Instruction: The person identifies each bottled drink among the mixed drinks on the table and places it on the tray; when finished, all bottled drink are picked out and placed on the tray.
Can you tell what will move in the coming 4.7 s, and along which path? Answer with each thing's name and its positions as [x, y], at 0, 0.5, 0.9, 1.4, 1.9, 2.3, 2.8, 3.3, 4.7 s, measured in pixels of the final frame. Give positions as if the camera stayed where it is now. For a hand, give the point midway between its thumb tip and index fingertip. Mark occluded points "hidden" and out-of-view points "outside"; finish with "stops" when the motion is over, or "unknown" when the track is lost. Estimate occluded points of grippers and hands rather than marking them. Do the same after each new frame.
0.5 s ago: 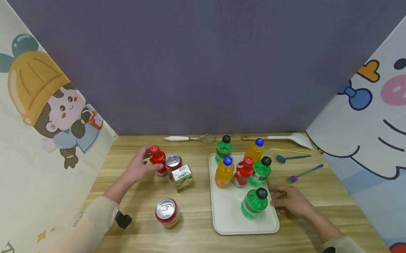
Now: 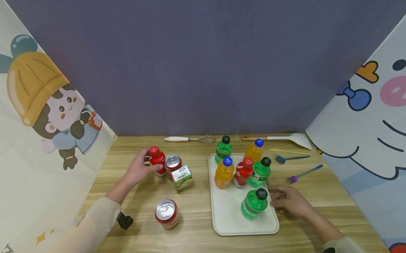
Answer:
red drink bottle with red cap: [157, 161] [158, 161] [157, 162] [150, 160] [147, 158] [151, 157] [171, 160] [198, 170] [230, 202]
left hand: [158, 158] [159, 158] [157, 159] [150, 156] [146, 153] [152, 152] [173, 157] [201, 168] [235, 205]

